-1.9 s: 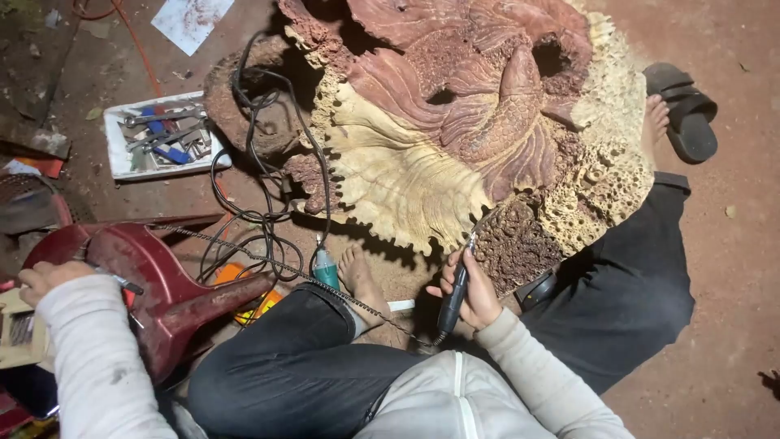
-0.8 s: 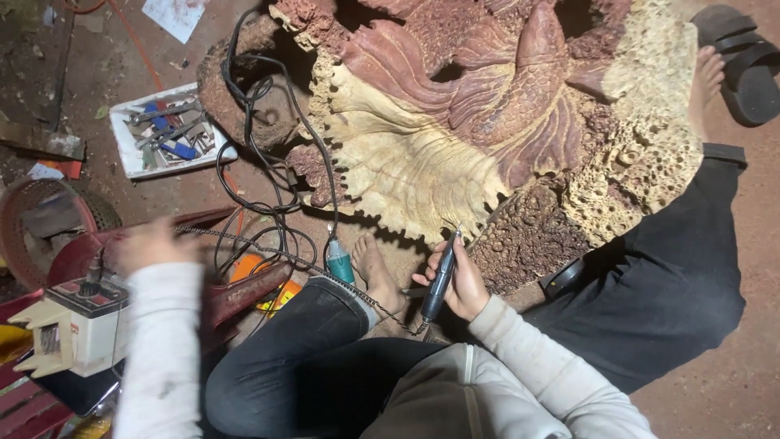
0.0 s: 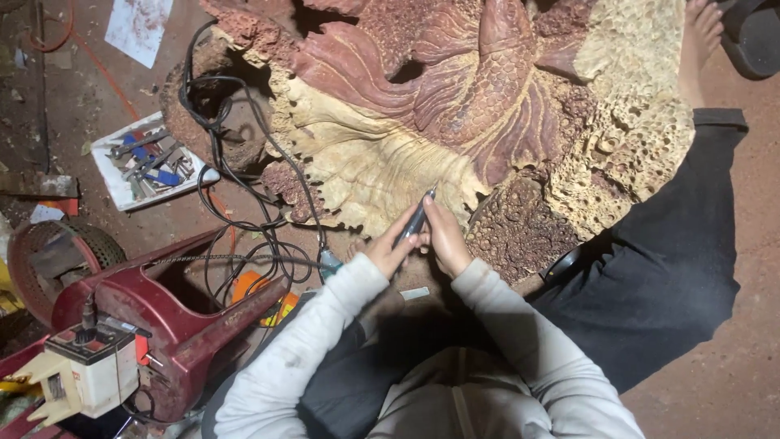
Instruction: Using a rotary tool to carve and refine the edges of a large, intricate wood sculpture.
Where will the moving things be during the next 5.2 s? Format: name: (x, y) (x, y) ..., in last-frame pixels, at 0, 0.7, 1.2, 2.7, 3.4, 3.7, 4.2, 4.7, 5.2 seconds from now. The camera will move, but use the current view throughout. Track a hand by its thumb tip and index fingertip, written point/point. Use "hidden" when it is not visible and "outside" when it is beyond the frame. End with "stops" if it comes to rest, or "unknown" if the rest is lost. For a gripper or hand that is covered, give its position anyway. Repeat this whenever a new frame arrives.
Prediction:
black rotary carving handpiece: (413, 223) (410, 188) (409, 187) (400, 203) (400, 213) (400, 214) (399, 220) (402, 225) (404, 230)
left hand: (420, 237)/(420, 201) (417, 197)/(424, 169) (413, 196)/(421, 168) (403, 215)/(406, 188) (403, 223)/(404, 193) (403, 227)/(403, 198) (406, 232)/(405, 206) (409, 236)/(406, 209) (410, 241)/(407, 215)
right hand: (427, 198)/(412, 210) (436, 166)/(416, 175) (435, 165)/(416, 175) (420, 175)/(410, 192) (417, 188)/(401, 200) (416, 191)/(401, 204) (417, 193)/(403, 206) (416, 198)/(401, 212) (419, 203)/(403, 218)

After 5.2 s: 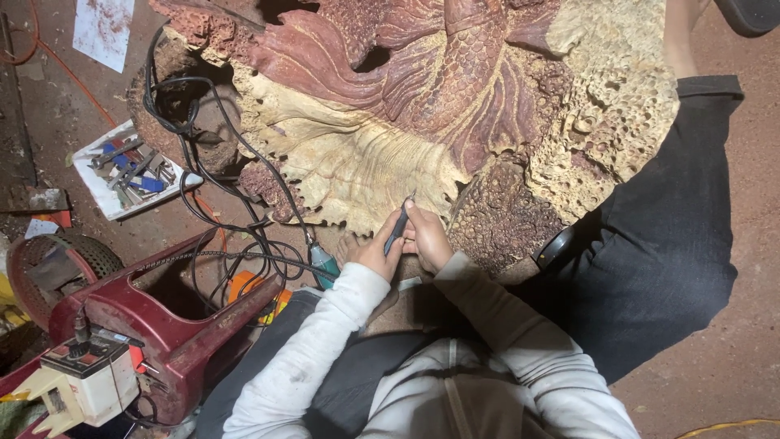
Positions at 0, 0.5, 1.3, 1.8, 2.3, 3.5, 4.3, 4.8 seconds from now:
black rotary carving handpiece: (397, 229) (403, 246) (419, 246) (420, 242) (424, 247) (435, 258) (416, 269) (383, 214)
left hand: (404, 241)/(400, 213) (417, 258)/(410, 228) (432, 258)/(435, 251) (431, 257)/(435, 250) (435, 259)/(438, 253) (449, 272)/(450, 263) (420, 291)/(421, 284) (389, 208)/(397, 195)
right hand: (410, 202)/(396, 217) (413, 219)/(397, 234) (423, 215)/(415, 235) (424, 212)/(415, 229) (427, 217)/(417, 235) (438, 226)/(431, 245) (432, 233)/(423, 247) (424, 166)/(415, 181)

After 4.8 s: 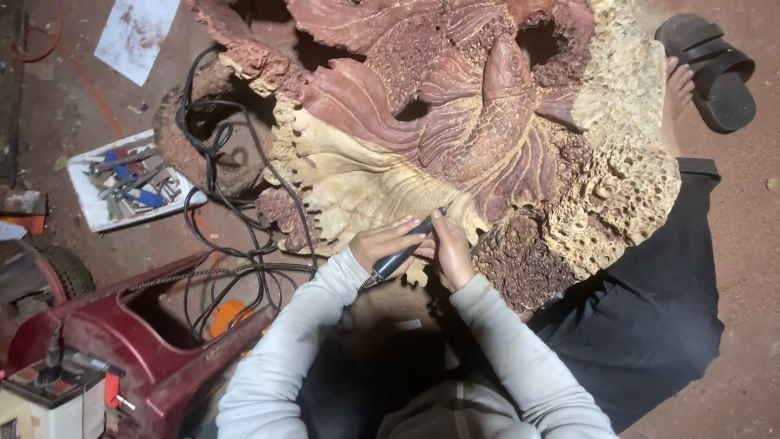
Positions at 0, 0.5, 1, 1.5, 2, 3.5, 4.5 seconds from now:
black rotary carving handpiece: (397, 254) (398, 229) (395, 228) (391, 229) (391, 232) (388, 244) (382, 255)
left hand: (410, 250)/(421, 238) (407, 229)/(419, 212) (402, 227)/(414, 211) (402, 228)/(413, 211) (398, 231)/(410, 215) (396, 245)/(404, 229) (412, 245)/(413, 235)
right hand: (438, 211)/(426, 224) (442, 195)/(425, 207) (441, 196)/(426, 207) (437, 195)/(422, 208) (436, 199)/(422, 211) (428, 209)/(416, 220) (419, 221)/(408, 232)

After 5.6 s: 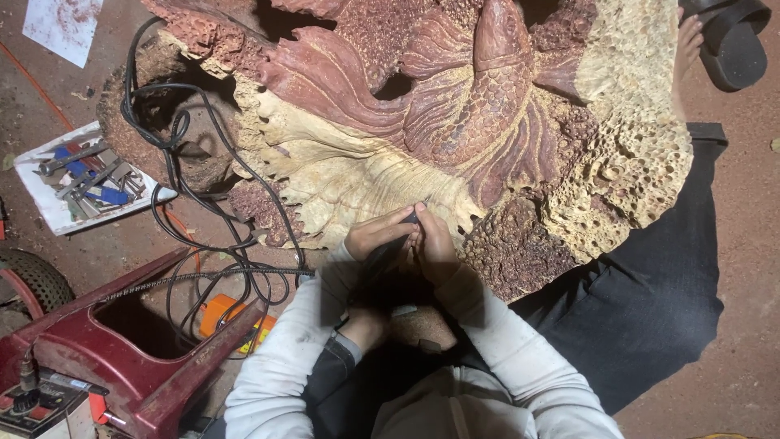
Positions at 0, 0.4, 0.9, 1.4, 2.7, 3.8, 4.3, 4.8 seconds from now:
black rotary carving handpiece: (385, 250) (384, 250) (385, 254) (385, 256) (386, 262) (388, 268) stops
left hand: (412, 238)/(414, 231) (410, 240)/(411, 233) (408, 243)/(410, 235) (409, 246)/(411, 240) (408, 252)/(408, 244) (411, 258)/(411, 251) stops
right hand: (423, 205)/(410, 217) (422, 208)/(409, 218) (420, 209)/(408, 219) (418, 214)/(407, 225) (416, 219)/(404, 228) (417, 224)/(404, 236) stops

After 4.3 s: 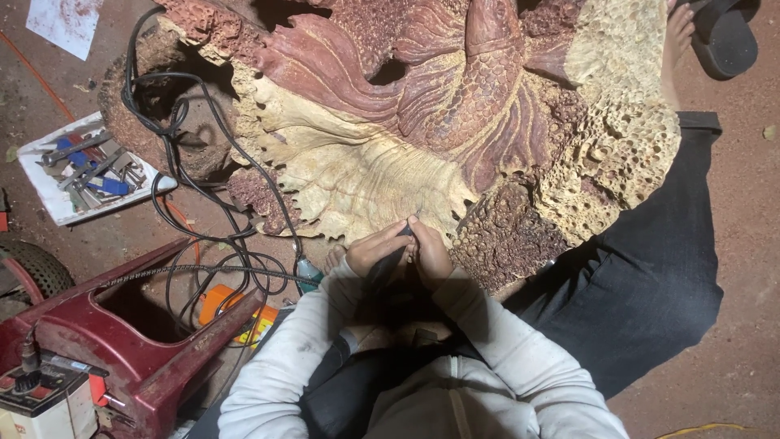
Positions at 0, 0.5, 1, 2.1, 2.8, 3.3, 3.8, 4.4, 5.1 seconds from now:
black rotary carving handpiece: (388, 260) (390, 263) (390, 266) (394, 272) (369, 200) (375, 177) (374, 177) (369, 179) (364, 186)
left hand: (410, 248)/(410, 242) (409, 251)/(410, 245) (413, 254)/(414, 248) (417, 262)/(417, 255) (402, 196)/(407, 182) (406, 176)/(413, 160) (404, 177)/(408, 164) (397, 172)/(400, 160) (397, 181)/(398, 172)
right hand: (416, 217)/(404, 230) (416, 219)/(404, 230) (416, 221)/(406, 232) (420, 228)/(411, 240) (413, 163)/(400, 177) (423, 146)/(408, 162) (424, 146)/(406, 161) (415, 150)/(399, 165) (409, 156)/(394, 171)

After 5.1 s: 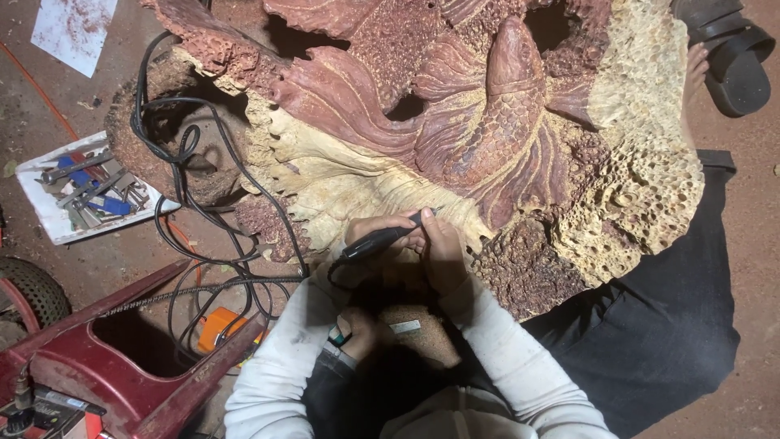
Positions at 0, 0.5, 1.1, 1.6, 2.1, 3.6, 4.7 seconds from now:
black rotary carving handpiece: (381, 238) (379, 242) (377, 247) (376, 252) (376, 256) (373, 257) (387, 222)
left hand: (418, 241)/(419, 231) (411, 243)/(410, 234) (408, 249)/(410, 238) (409, 254)/(410, 244) (407, 257)/(408, 248) (407, 259)/(408, 247) (413, 221)/(416, 209)
right hand: (427, 205)/(410, 217) (427, 211)/(411, 223) (424, 214)/(406, 224) (421, 217)/(405, 227) (420, 221)/(404, 231) (415, 219)/(396, 229) (432, 189)/(413, 203)

